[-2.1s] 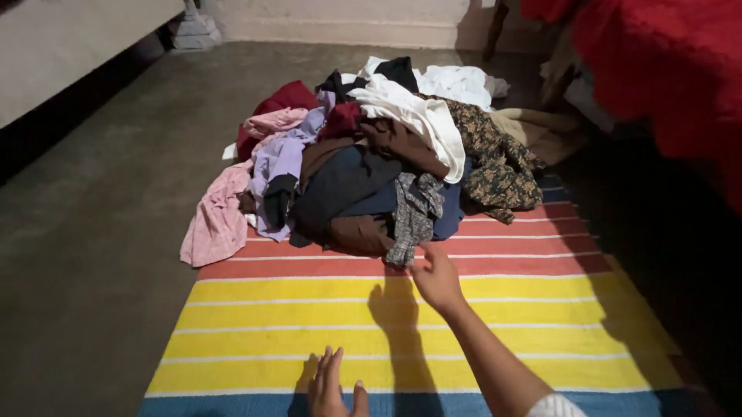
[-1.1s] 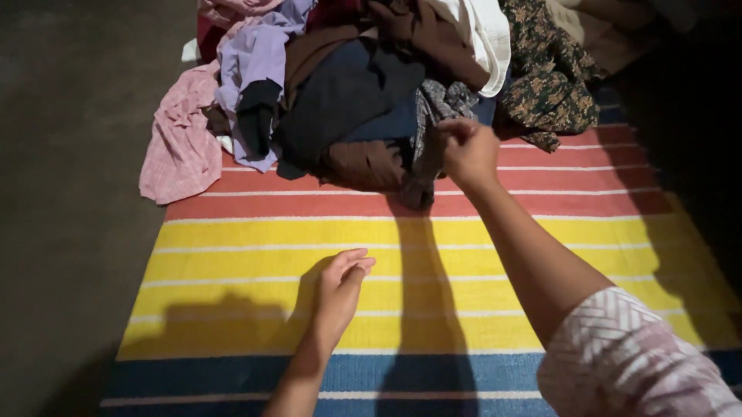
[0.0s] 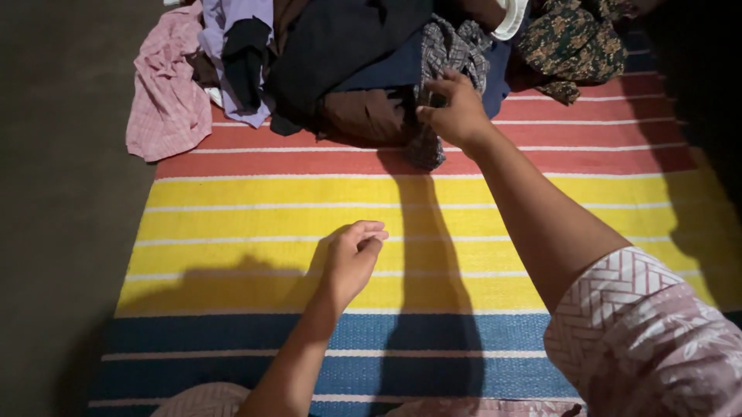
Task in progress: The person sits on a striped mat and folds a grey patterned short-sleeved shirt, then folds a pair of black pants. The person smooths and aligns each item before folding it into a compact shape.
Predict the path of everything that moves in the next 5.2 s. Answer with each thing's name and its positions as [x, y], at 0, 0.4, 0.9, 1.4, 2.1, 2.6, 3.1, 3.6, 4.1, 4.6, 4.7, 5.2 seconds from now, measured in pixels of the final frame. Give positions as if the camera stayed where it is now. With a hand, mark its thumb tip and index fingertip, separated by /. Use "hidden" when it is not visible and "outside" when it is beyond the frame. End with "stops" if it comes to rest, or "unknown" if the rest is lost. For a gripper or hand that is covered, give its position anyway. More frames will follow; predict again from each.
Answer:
grey patterned shirt: [445, 70] [444, 78] [450, 100] [459, 113] [464, 154] [445, 172] [470, 172] [475, 228] [444, 255] [451, 230] [445, 228] [421, 270]
left hand: [379, 238]/[383, 226] [377, 239]/[380, 228] [373, 239]/[377, 229] [374, 241]/[378, 230] [387, 240]/[388, 232] [432, 228]/[434, 226] [473, 272]/[467, 282] [428, 276]/[439, 285] [399, 277]/[409, 268] [483, 416]/[484, 410] [484, 397]/[482, 385] [373, 308]/[365, 305]
right hand: [418, 113]/[428, 83] [448, 92]/[449, 86] [475, 138]/[465, 126] [484, 178]/[467, 155] [477, 252]/[458, 238] [442, 330]/[430, 300] [504, 209]/[493, 182] [512, 259]/[485, 210] [517, 383]/[496, 347] [490, 316]/[472, 298] [462, 346]/[465, 291] [407, 373]/[406, 361]

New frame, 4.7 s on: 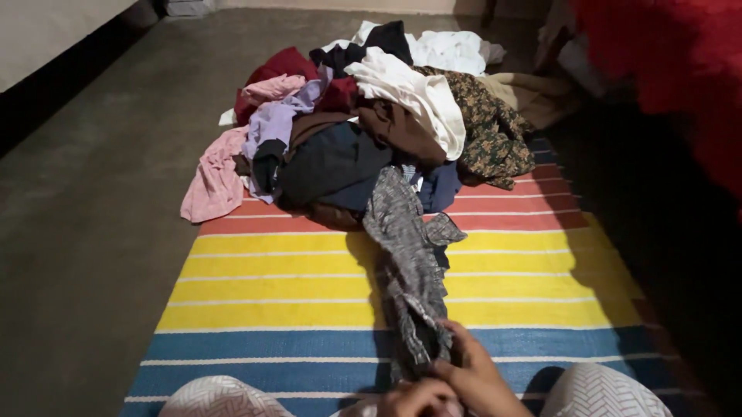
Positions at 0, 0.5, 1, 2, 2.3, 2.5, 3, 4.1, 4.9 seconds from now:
grey patterned shirt: [412, 269] [397, 304] [395, 318] [418, 297] [420, 273] [425, 261] [415, 153] [428, 309] [432, 305]
left hand: [445, 406]/[445, 397] [359, 338]/[354, 339] [356, 341]/[373, 333] [318, 243]/[315, 217] [329, 237]/[324, 190] [327, 242]/[331, 194] [306, 167]/[323, 127] [330, 318]/[321, 316] [357, 367]/[337, 319]
right hand: [429, 366]/[433, 323] [385, 390]/[386, 385] [430, 302]/[411, 330] [485, 247]/[481, 221] [505, 254]/[480, 219] [522, 233]/[502, 200] [540, 140]/[521, 115] [465, 383]/[445, 360] [447, 390]/[434, 351]

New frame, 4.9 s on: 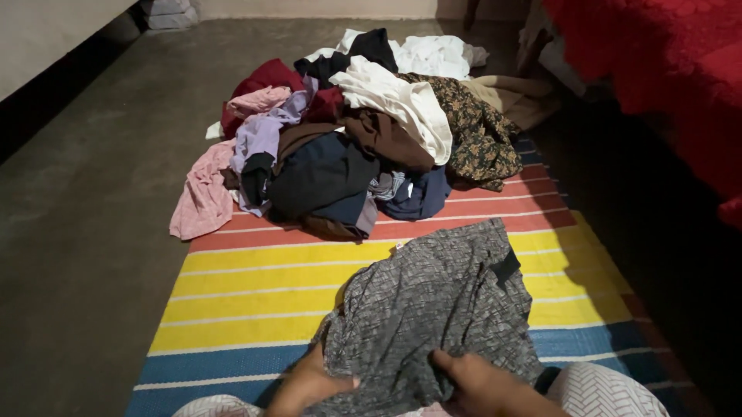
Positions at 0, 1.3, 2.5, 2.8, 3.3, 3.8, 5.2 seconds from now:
grey patterned shirt: [429, 315] [358, 326] [361, 326] [360, 325] [362, 324] [361, 326] [376, 323]
left hand: [355, 383]/[333, 333] [386, 389]/[406, 361] [406, 387]/[421, 367] [411, 396]/[427, 376] [398, 386]/[417, 365] [408, 392]/[412, 386] [297, 305]/[260, 301]
right hand: [447, 403]/[432, 363] [453, 347]/[460, 346] [472, 370]/[485, 344] [488, 346]/[480, 324] [488, 334]/[484, 338] [468, 382]/[478, 366] [456, 298]/[484, 285]

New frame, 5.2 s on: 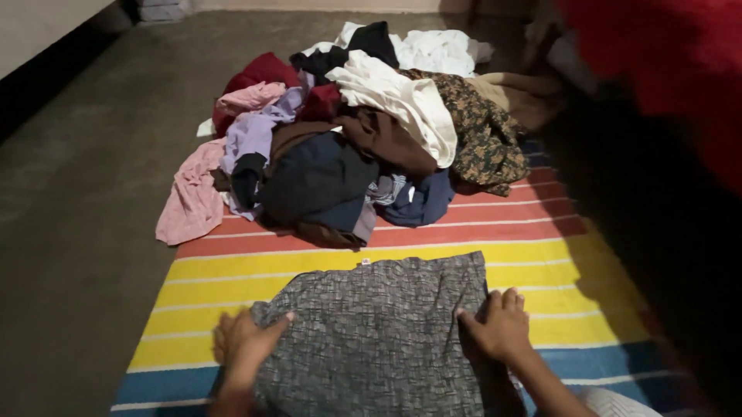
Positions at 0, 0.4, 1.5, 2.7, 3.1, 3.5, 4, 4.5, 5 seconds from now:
grey patterned shirt: [377, 338] [387, 333] [407, 323] [398, 314] [386, 315] stops
left hand: [292, 319]/[253, 313] [296, 307]/[272, 286] [296, 318]/[276, 320] [302, 316]/[306, 298] [274, 326]/[275, 311] [381, 338]/[391, 309] [364, 325]/[334, 297] [357, 332]/[332, 300] [355, 332]/[334, 303]
right hand: [461, 311]/[491, 297] [468, 281]/[461, 273] [512, 353]/[514, 329] [491, 303]/[497, 273] [434, 343]/[431, 308] [385, 356]/[384, 321] [465, 306]/[470, 277] [359, 368]/[358, 324] [428, 327]/[435, 292]

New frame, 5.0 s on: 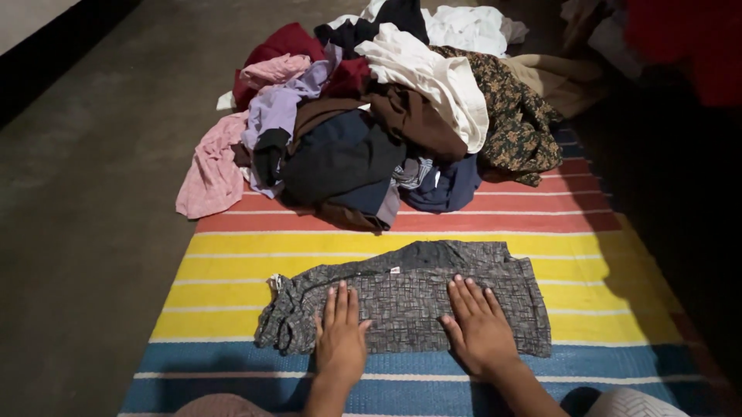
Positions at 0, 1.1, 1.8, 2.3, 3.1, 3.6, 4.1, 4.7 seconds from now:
grey patterned shirt: [406, 301] [420, 299] [448, 297] [448, 305] [446, 298] [419, 312] stops
left hand: [370, 319]/[350, 288] [339, 300]/[319, 288] [449, 333]/[423, 282] [365, 329]/[344, 336] [357, 338]/[347, 331] [318, 343]/[325, 351] [338, 341]/[316, 327] [343, 337]/[328, 328]
right hand: [446, 318]/[454, 283] [441, 317]/[450, 285] [400, 302]/[389, 280] [395, 252]/[396, 251] [353, 295]/[365, 263] [389, 313]/[404, 280] [394, 294]/[411, 263] [384, 300]/[399, 270]

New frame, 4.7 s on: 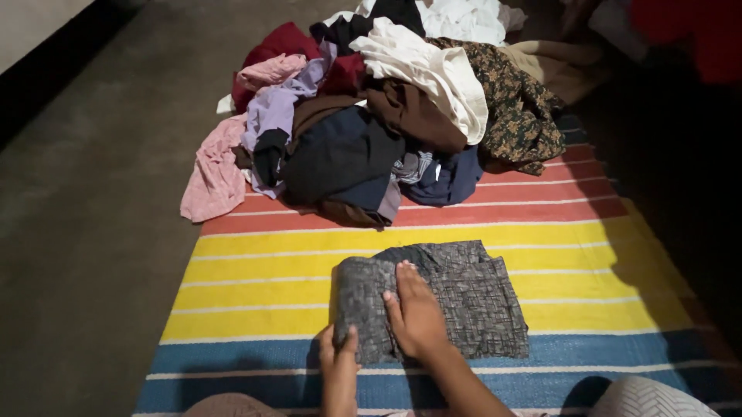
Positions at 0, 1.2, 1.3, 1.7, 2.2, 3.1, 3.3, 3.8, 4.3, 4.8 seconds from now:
grey patterned shirt: [429, 303] [443, 331] [446, 328] [441, 323] [441, 323] [420, 343] [434, 338] stops
left hand: [351, 331]/[335, 323] [434, 385]/[475, 348] [456, 388]/[477, 344] [466, 382]/[461, 332] [459, 372]/[462, 351] [373, 339]/[363, 337] [390, 347]/[381, 352] [420, 328]/[409, 302] [419, 326]/[392, 299] [433, 300]/[411, 269]
right hand: [388, 293]/[402, 263] [474, 290]/[464, 295] [463, 287]/[463, 288] [405, 327]/[394, 318] [395, 294]/[387, 279] [464, 304]/[478, 281] [419, 320]/[423, 278] [403, 339]/[401, 299] [443, 311]/[454, 283] [433, 294]/[429, 262]

